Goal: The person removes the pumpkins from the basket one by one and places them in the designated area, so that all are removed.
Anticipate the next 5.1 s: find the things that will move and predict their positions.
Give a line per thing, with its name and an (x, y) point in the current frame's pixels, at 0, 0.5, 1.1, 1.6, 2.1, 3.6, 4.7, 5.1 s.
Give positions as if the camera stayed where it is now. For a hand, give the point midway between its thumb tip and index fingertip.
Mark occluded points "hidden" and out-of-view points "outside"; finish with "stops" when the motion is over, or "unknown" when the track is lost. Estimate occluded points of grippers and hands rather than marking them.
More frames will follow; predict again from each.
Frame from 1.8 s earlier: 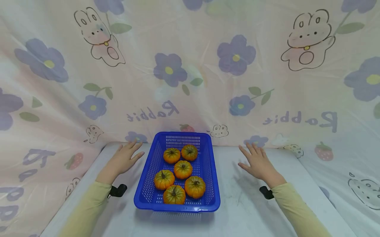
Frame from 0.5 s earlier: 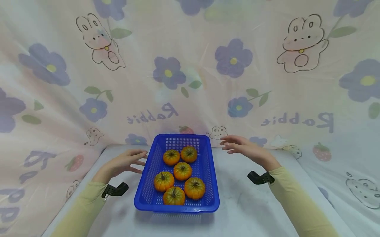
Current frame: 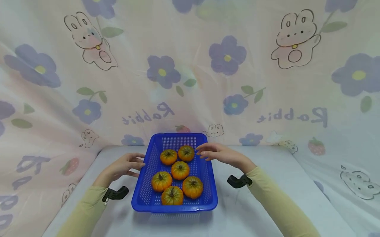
small orange pumpkin: (192, 188) (192, 188) (192, 188) (192, 188) (193, 191) (193, 195) (191, 177) (200, 165)
right hand: (201, 153) (189, 164) (185, 171) (185, 176) (184, 179) (191, 193) (192, 170) (204, 158)

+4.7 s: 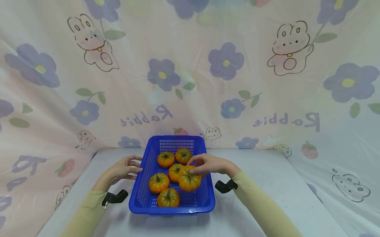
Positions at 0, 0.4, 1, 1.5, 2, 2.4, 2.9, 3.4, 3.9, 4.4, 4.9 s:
small orange pumpkin: (189, 179) (198, 166) (216, 152) (222, 152) (221, 159) stops
right hand: (190, 172) (202, 160) (222, 147) (230, 149) (228, 157) (228, 159) (228, 160) (229, 160) (230, 159) (237, 155) (238, 142)

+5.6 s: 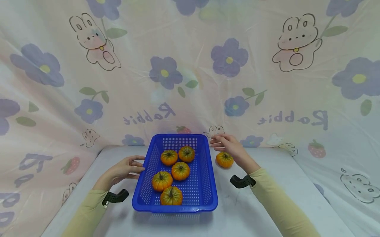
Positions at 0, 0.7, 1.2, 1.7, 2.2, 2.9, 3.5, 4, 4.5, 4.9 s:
right hand: (216, 137) (191, 154) (178, 166) (175, 175) (174, 183) (173, 188) (173, 188) (173, 187) (175, 190) (174, 190)

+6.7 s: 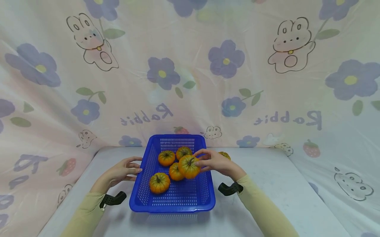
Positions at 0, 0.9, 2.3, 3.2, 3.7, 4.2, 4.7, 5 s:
small orange pumpkin: (189, 167) (221, 152) (239, 157) (240, 160) stops
right hand: (196, 162) (230, 150) (249, 157) (250, 160) (250, 161) (249, 162) (256, 161) (257, 157)

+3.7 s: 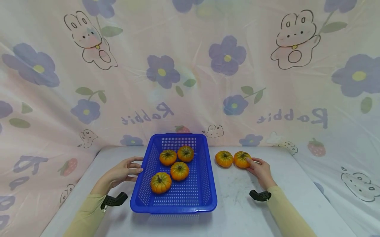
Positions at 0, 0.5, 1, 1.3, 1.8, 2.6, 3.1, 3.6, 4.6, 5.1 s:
right hand: (253, 160) (252, 161) (259, 160) (260, 156) (244, 147) (208, 144) (192, 148) (186, 152) (184, 159) (181, 163)

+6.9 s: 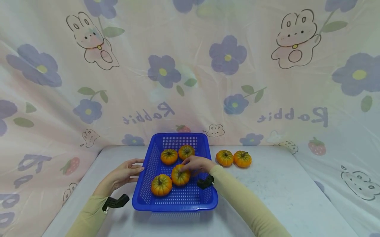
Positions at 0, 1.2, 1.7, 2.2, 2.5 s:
small orange pumpkin: (180, 175) (193, 164) (213, 155) (235, 150) (248, 148)
right hand: (181, 170) (197, 158) (219, 149) (244, 145) (259, 144)

